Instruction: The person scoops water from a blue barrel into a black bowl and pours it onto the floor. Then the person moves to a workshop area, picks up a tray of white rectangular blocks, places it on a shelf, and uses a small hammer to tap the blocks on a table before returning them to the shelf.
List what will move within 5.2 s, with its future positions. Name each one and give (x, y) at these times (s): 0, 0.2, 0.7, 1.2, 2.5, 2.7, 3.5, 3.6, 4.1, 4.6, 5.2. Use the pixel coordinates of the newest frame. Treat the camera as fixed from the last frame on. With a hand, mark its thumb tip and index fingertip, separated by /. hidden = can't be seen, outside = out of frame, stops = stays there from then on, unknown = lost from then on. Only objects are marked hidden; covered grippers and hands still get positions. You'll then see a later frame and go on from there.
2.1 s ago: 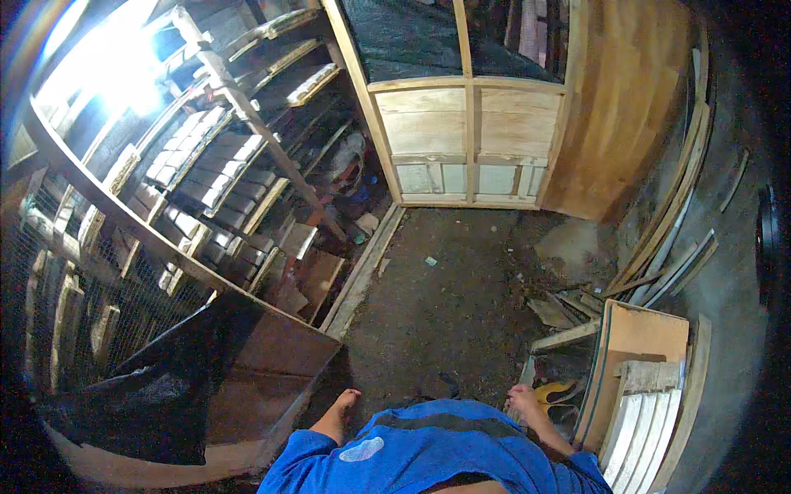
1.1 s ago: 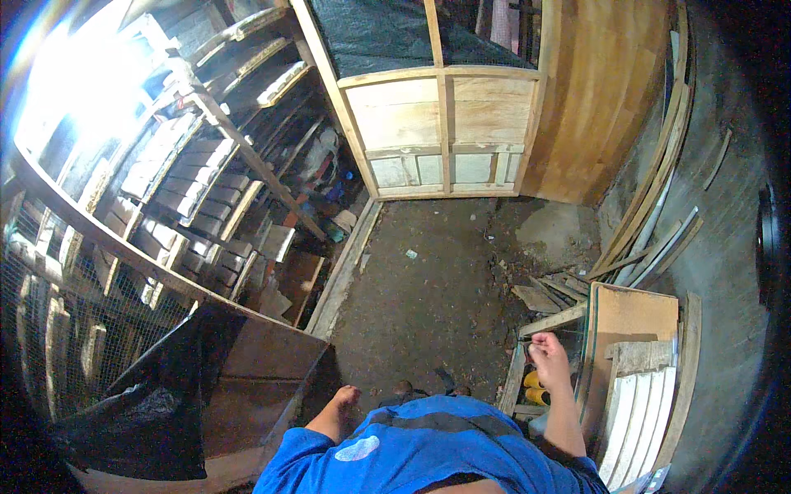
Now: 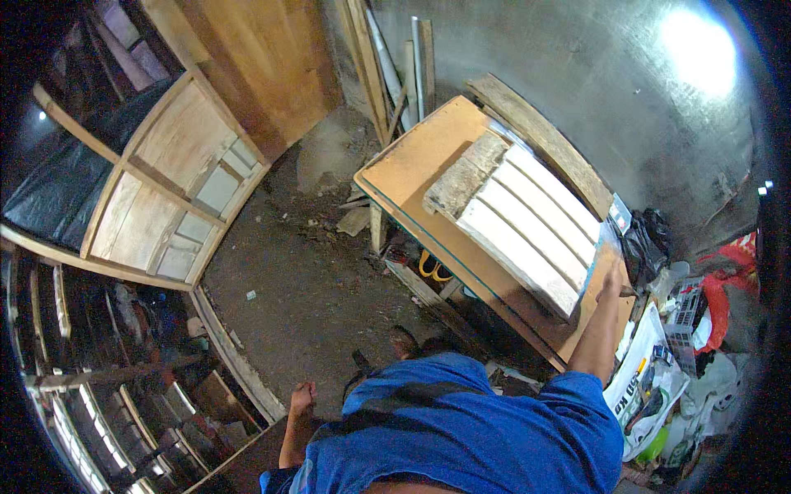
blue-edged wooden tray of four white blocks: (519, 222) (519, 222) (520, 221) (514, 236) (492, 245) (490, 247) (515, 239) (515, 242) (517, 248) (512, 261) (482, 240)
left hand: (311, 383)/(313, 382) (319, 398)/(320, 397) (311, 391)/(312, 390) (315, 374)/(317, 374) (312, 399)/(314, 398) (305, 383)/(308, 384) (455, 305)/(465, 311) (458, 299)/(476, 303) (454, 298)/(475, 295) (446, 298)/(470, 284) (498, 330)/(500, 295)
right hand: (618, 258)/(609, 267) (606, 279)/(591, 289) (594, 274)/(574, 274) (567, 298)/(556, 305) (524, 270)/(528, 252) (538, 271)/(542, 256) (577, 235)/(565, 252) (573, 231)/(555, 248) (582, 236)/(555, 252) (592, 242)/(563, 257) (556, 191)/(528, 209)

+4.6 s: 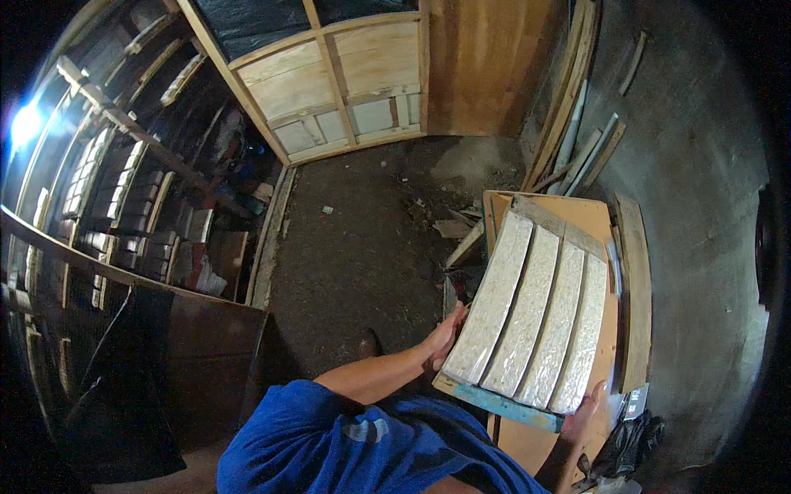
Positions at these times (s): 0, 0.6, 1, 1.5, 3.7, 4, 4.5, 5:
blue-edged wooden tray of four white blocks: (531, 311) (551, 314) (629, 337) (642, 353) (618, 268) (580, 237) (532, 226) (519, 217)
left hand: (461, 301)/(487, 314) (472, 353)/(499, 337) (587, 415)/(595, 381) (613, 440)/(621, 403) (536, 362)/(561, 337) (511, 327)/(536, 306) (466, 299)/(488, 280) (459, 299)/(477, 278)
right hand: (604, 380)/(572, 372) (613, 317)/(581, 313) (650, 294)/(628, 311) (663, 277)/(647, 305) (665, 260)/(646, 272) (630, 225)/(612, 239) (582, 196)/(566, 212) (572, 184)/(558, 202)

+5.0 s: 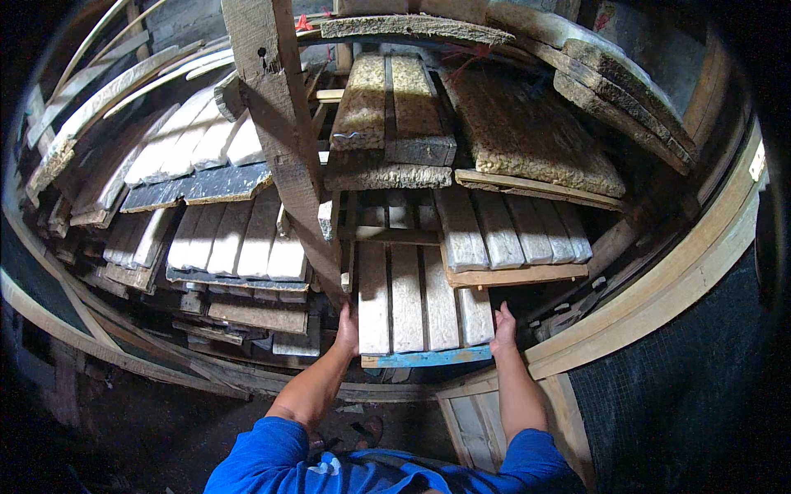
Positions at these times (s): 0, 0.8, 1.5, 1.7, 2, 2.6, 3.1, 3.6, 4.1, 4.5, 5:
blue-edged wooden tray of four white blocks: (421, 287) (417, 266) (435, 265) (432, 278) stops
narrow wooden board: (415, 27) (415, 27) (415, 27) (415, 27) (415, 27) (463, 26) (457, 21) (433, 87) (370, 478) outside outside
long white rectangular block: (374, 6) (374, 6) (374, 6) (374, 6) (374, 6) outside outside outside (170, 464) outside outside
long white rectangular block: (452, 9) (452, 9) (452, 9) (452, 9) (452, 9) outside (534, 1) (584, 17) (697, 349) outside outside
left hand: (345, 300)/(373, 300) (347, 295)/(363, 288) (372, 300)/(374, 290) (364, 335)/(367, 320) (343, 353)/(360, 341) (253, 387)/(288, 366) (225, 384)/(260, 372) (226, 386)/(268, 378) (176, 336)/(281, 285) (182, 427)/(339, 442) outside
right hand: (504, 302)/(483, 305) (501, 278)/(487, 274) (517, 283)/(508, 282) (523, 314)/(515, 312) (523, 330)/(508, 322) outside/(446, 9) outside/(492, 7) (645, 153)/(604, 99) unknown

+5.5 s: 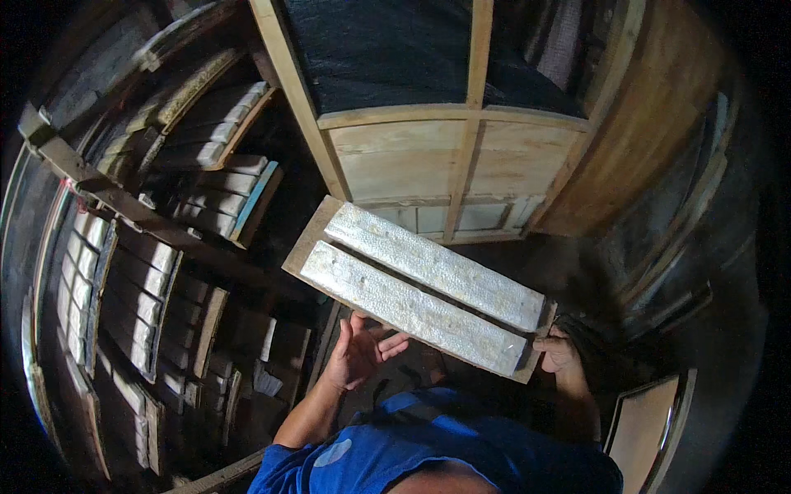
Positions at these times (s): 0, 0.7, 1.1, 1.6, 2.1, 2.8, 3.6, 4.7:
narrow wooden board: (420, 290) (428, 301) (394, 322) (340, 368) (303, 362) (358, 395) (365, 452) (365, 452)
long white rectangular block: (410, 309) (405, 305) (361, 324) (307, 359) (272, 358) (331, 398) (339, 465) (339, 465)
long white rectangular block: (435, 264) (447, 285) (408, 316) (349, 366) (307, 363) (372, 399) (379, 461) (379, 461)
left hand: (341, 319)/(377, 299) (359, 295)/(393, 303) (366, 281)/(395, 308) (357, 295)/(377, 329) (333, 294)/(343, 329) (338, 280)/(352, 314) (324, 262)/(335, 243) (343, 338)/(362, 308)
right hand: (536, 346)/(525, 320) (494, 432)/(500, 414) (452, 442)/(458, 430) (396, 451)/(405, 449) (382, 446)/(389, 446) (423, 447)/(433, 455) outside (360, 422)/(379, 431)

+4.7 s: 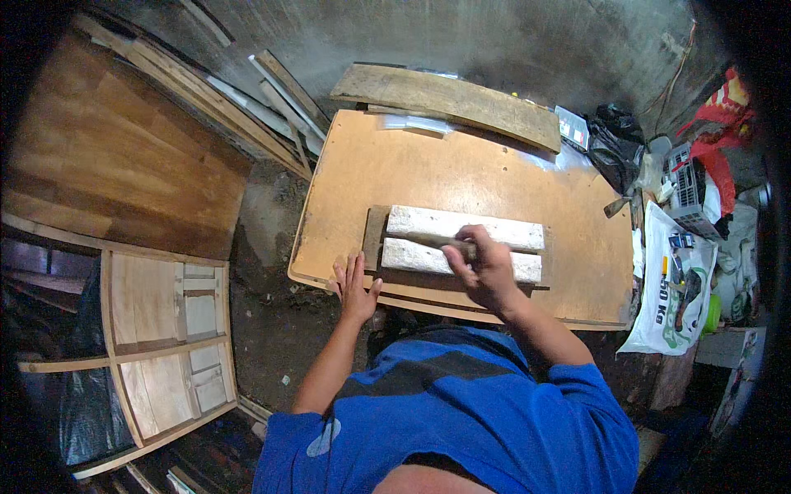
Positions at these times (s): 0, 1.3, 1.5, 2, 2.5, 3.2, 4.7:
pointed wooden-handled tool: (457, 246) (565, 272) (579, 271) (594, 257) (547, 247) (479, 227) (581, 256)
right hand: (446, 252)/(459, 241) (557, 275)/(563, 274) (571, 274)/(576, 277) (590, 262)/(594, 265) (539, 246)/(548, 242) (473, 230)/(487, 224) (583, 251)/(584, 255)

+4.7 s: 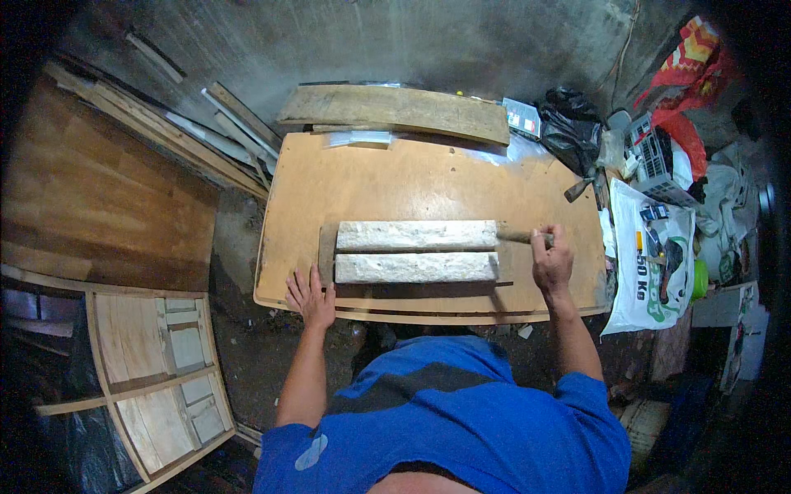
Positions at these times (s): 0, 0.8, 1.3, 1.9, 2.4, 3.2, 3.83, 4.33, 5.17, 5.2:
pointed wooden-handled tool: (524, 237) (547, 244) stops
left hand: (332, 287)/(312, 266) (369, 295)/(349, 257) (369, 286)/(362, 249) (363, 294)/(355, 265) (356, 277)/(346, 253) (365, 247)/(357, 218) (368, 257)/(367, 232) (361, 254)/(357, 233) (355, 298)/(351, 266) (355, 296)/(352, 265)
right hand: (532, 232)/(536, 236) (551, 254)/(560, 253) (491, 274)/(505, 245) (487, 290)/(492, 262) (489, 274)/(493, 258) (473, 246)/(480, 221) (472, 244)/(469, 230) (475, 250)/(478, 236) (485, 280)/(477, 263) (486, 279)/(477, 262)

